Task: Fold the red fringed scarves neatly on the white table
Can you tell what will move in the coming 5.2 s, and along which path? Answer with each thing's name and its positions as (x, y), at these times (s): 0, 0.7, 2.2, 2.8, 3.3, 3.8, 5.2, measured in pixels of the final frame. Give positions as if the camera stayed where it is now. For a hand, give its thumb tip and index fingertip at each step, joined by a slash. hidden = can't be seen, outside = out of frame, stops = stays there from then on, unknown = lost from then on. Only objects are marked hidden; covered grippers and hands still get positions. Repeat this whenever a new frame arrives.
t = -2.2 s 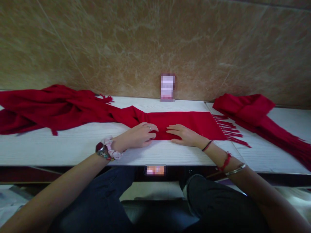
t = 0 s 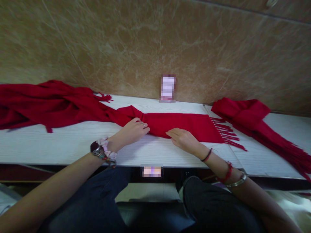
left hand: (144, 129)/(146, 132) (147, 128)/(147, 131) (146, 132)/(152, 132) (146, 132)/(151, 132) (146, 134)/(151, 134) (147, 137)/(152, 137) (137, 115)/(145, 116)
right hand: (172, 138)/(165, 135) (175, 135)/(165, 131) (173, 133)/(171, 134) (176, 134)/(175, 136) (174, 137)/(172, 139) (175, 139)/(170, 140) (169, 130)/(166, 126)

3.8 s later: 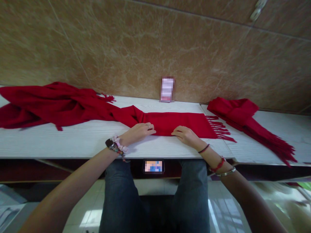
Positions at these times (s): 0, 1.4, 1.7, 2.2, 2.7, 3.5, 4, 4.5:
left hand: (150, 133)/(154, 133) (140, 113)/(147, 114) (129, 113)/(137, 110) (120, 114)/(126, 114) (137, 116)/(140, 117) (114, 101)/(118, 100) (106, 95)/(105, 93) (110, 112)/(116, 113)
right hand: (175, 135)/(170, 136) (170, 127)/(166, 124) stops

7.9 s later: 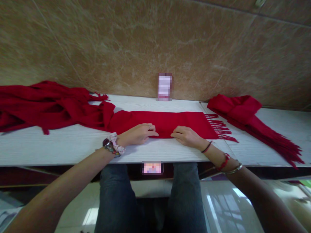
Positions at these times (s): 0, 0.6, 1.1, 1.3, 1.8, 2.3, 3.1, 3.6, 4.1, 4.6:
left hand: (151, 134)/(158, 136) (157, 142)/(164, 136) unknown
right hand: (173, 136)/(171, 138) (174, 134)/(170, 134) (161, 113)/(159, 110) (161, 114)/(161, 114) (159, 113)/(158, 113) (162, 111)/(160, 108) (162, 122)/(160, 115) (171, 118)/(173, 113) (172, 119)/(174, 113) (165, 124)/(167, 116)

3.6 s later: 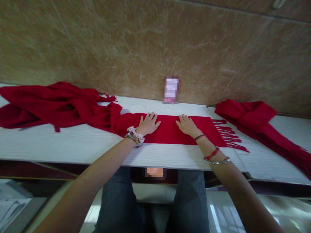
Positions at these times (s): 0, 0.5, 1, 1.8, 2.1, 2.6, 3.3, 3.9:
left hand: (160, 122)/(157, 116) (163, 124)/(159, 116) (164, 127)/(161, 117) (160, 125)/(160, 118) (160, 125)/(162, 118) (161, 128)/(162, 120) stops
right hand: (176, 122)/(179, 116) (177, 123)/(180, 116) (170, 127)/(172, 119) (180, 131)/(179, 122) (173, 131)/(172, 121) (189, 134)/(187, 125) (196, 123)/(194, 117) (185, 127)/(182, 121)

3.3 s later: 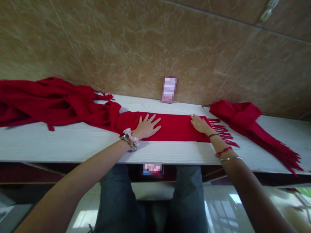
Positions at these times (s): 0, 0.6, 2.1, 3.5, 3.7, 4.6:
red fringed scarf: (162, 127) (162, 127) (153, 126) stops
left hand: (161, 126)/(160, 119) (161, 127)/(159, 118) (83, 92)/(75, 92) (123, 133)/(128, 132) (126, 132)/(132, 131) (122, 134)/(128, 135)
right hand: (192, 122)/(191, 116) (183, 126)/(179, 120) (169, 131)/(166, 123) (168, 131)/(164, 125) (163, 139)/(158, 132) (161, 142)/(157, 138)

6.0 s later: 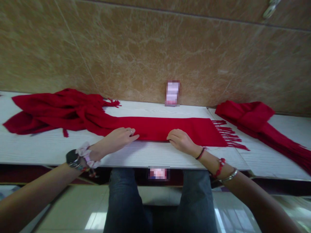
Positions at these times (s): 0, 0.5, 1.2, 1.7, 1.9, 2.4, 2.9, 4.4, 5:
left hand: (129, 136)/(139, 137) (140, 140)/(149, 136) (148, 127)/(150, 119) stops
right hand: (169, 139)/(167, 142) (166, 146)/(162, 142) (164, 131)/(161, 123) (178, 129)/(179, 122) (177, 125)/(179, 119) (174, 125)/(173, 119) (205, 119)/(206, 116) (176, 136)/(173, 128) (179, 126)/(177, 119)

